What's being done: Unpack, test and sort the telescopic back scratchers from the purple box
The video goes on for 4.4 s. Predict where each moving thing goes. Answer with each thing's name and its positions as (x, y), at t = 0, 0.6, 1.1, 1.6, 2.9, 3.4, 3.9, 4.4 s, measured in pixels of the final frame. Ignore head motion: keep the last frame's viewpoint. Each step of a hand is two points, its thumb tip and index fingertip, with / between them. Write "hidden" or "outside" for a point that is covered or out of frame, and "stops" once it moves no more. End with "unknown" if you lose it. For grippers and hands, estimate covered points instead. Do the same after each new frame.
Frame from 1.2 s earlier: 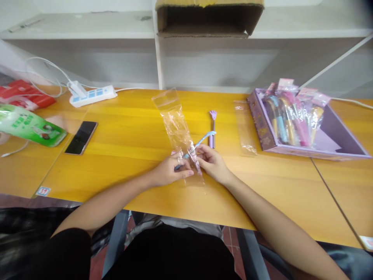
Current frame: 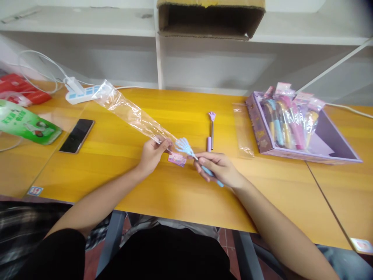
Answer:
blue telescopic back scratcher: (199, 160) (200, 159) (194, 159) (185, 153) (166, 140) (167, 140) (165, 137) (170, 140)
clear plastic packaging sleeve: (139, 118) (142, 123) (148, 125) (145, 119) (157, 131) (162, 133) (161, 134) (166, 135)
left hand: (171, 139)/(168, 145) (168, 136)/(166, 142) (173, 141)/(172, 145) (170, 139)/(168, 142) (181, 151)/(177, 151) (184, 154)/(184, 159) (180, 149)/(179, 154) (186, 157)/(186, 159)
right hand: (200, 159)/(191, 158) (199, 158)/(192, 162) (195, 159)/(188, 157) (194, 159)/(188, 154) (189, 162)/(193, 162) (190, 165)/(193, 158) (189, 171)/(188, 165) (190, 172)/(189, 170)

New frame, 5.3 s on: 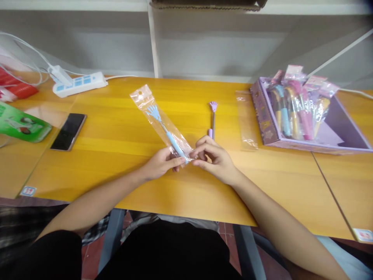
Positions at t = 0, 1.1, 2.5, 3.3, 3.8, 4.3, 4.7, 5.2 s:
blue telescopic back scratcher: (168, 134) (174, 141) (180, 196) (178, 213) stops
clear plastic packaging sleeve: (161, 126) (164, 131) (181, 197) (180, 206) stops
pink label card: hidden hidden hidden (207, 152) (192, 157) (192, 161) stops
left hand: (188, 160)/(186, 158) (188, 164)/(186, 171) (188, 161)/(187, 160) (190, 162)/(184, 170) (191, 170)/(190, 162) (189, 176)/(192, 160) stops
right hand: (191, 161)/(192, 158) (191, 157)/(189, 158) (182, 158)/(179, 151) (212, 153)/(217, 154) (197, 162)/(203, 161) (195, 163)/(196, 160) stops

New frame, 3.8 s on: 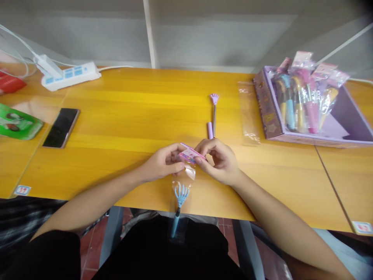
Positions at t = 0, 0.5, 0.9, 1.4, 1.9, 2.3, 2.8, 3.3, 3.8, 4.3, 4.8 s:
pink label card: (191, 154) (190, 158) (189, 160) (189, 160) (188, 162) (190, 164) (190, 172) (190, 171) (189, 169) (190, 170) (190, 172)
left hand: (190, 167)/(189, 158) (188, 173)/(190, 156) (189, 173)/(191, 158) (188, 171)/(191, 156) (189, 171)/(190, 158) (188, 174)/(193, 159) (187, 175)/(190, 167) (187, 177)/(194, 155) (188, 176)/(188, 169) (190, 178)/(191, 164) (190, 180)/(192, 166)
right hand: (196, 159)/(202, 157) (194, 160)/(195, 156) (193, 161)/(194, 158) (194, 161)/(195, 158) (195, 158)/(193, 157) (194, 155)/(200, 162) (194, 154)/(201, 161) (199, 150)/(201, 162) (188, 176)/(196, 177) (189, 178)/(195, 181) (196, 180)/(201, 182)

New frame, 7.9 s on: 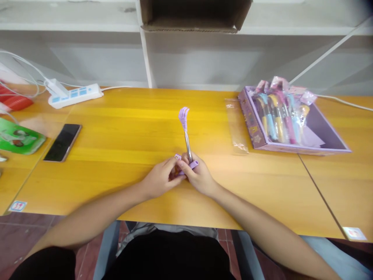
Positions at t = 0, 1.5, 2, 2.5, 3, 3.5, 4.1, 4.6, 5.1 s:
purple claw back scratcher with metal rod: (187, 138) (231, 136) (224, 135) (222, 136) (219, 143) (210, 148) (201, 152) (200, 152) (197, 143)
purple handle grip: (188, 168) (188, 164) (189, 167) (189, 169) (187, 164) (185, 169) (183, 170) (182, 169) (174, 152)
left hand: (186, 177)/(181, 173) (181, 172)/(188, 161) (183, 176)/(189, 165) (184, 175)/(189, 166) (182, 172)/(186, 167) (180, 177)/(178, 183) (180, 177)/(178, 183) (180, 175)/(183, 177) (173, 155)/(177, 153)
right hand: (178, 162)/(188, 167) (216, 138)/(208, 150) (211, 139)/(205, 151) (209, 143)/(200, 155) (243, 121)/(220, 131) (225, 127)/(212, 137) (209, 138)/(199, 148) (208, 141)/(199, 152) (209, 137)/(201, 136)

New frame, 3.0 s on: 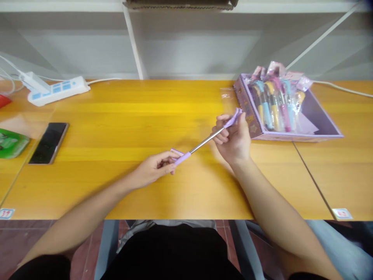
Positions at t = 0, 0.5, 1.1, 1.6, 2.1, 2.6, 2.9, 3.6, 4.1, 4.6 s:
purple claw back scratcher with metal rod: (214, 135) (206, 141) (197, 145) (195, 146) (191, 137) (185, 140) (181, 146) (180, 150) (181, 150) (189, 162)
purple handle grip: (182, 159) (181, 164) (179, 165) (178, 164) (169, 147) (163, 146) (162, 149) (162, 153) (162, 153) (134, 167)
left hand: (177, 167)/(181, 162) (176, 172)/(174, 179) (176, 173)/(174, 179) (176, 170)/(179, 172) (168, 151)/(171, 147) (163, 149)/(161, 148) (163, 152)/(159, 150) (163, 156)/(158, 157) (164, 157)/(161, 157) (134, 170)/(131, 172)
right hand: (239, 110)/(215, 122) (221, 118)/(207, 129) (204, 130)/(194, 142) (202, 133)/(194, 146) (204, 130)/(195, 128) (194, 140)/(190, 138) (189, 146)/(186, 147) (189, 149)/(182, 150) (187, 152)/(185, 151) (233, 158)/(229, 156)

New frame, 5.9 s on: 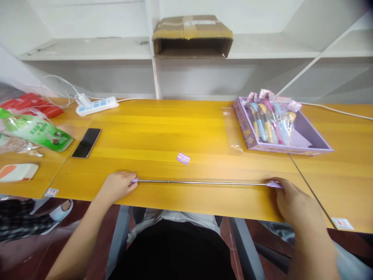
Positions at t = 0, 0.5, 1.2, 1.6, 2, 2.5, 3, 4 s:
purple claw back scratcher with metal rod: (209, 183) (185, 186) (187, 186) (190, 184) (207, 184) (214, 183) (209, 185) (194, 183)
purple handle grip: (135, 180) hidden hidden hidden hidden (131, 176) (132, 183) (150, 185)
left hand: (134, 180)/(132, 184) (167, 184)/(164, 186) (173, 186)/(167, 187) (177, 186)/(165, 187) (148, 181)/(136, 185) (139, 178)/(130, 179) (136, 181)/(129, 185) (148, 183)/(146, 187)
right hand: (278, 188)/(270, 183) (206, 186)/(199, 180) (200, 187)/(199, 187) (208, 185)/(206, 185) (266, 188)/(263, 184) (288, 187)/(283, 187) (280, 186)/(279, 189) (228, 182)/(233, 183)

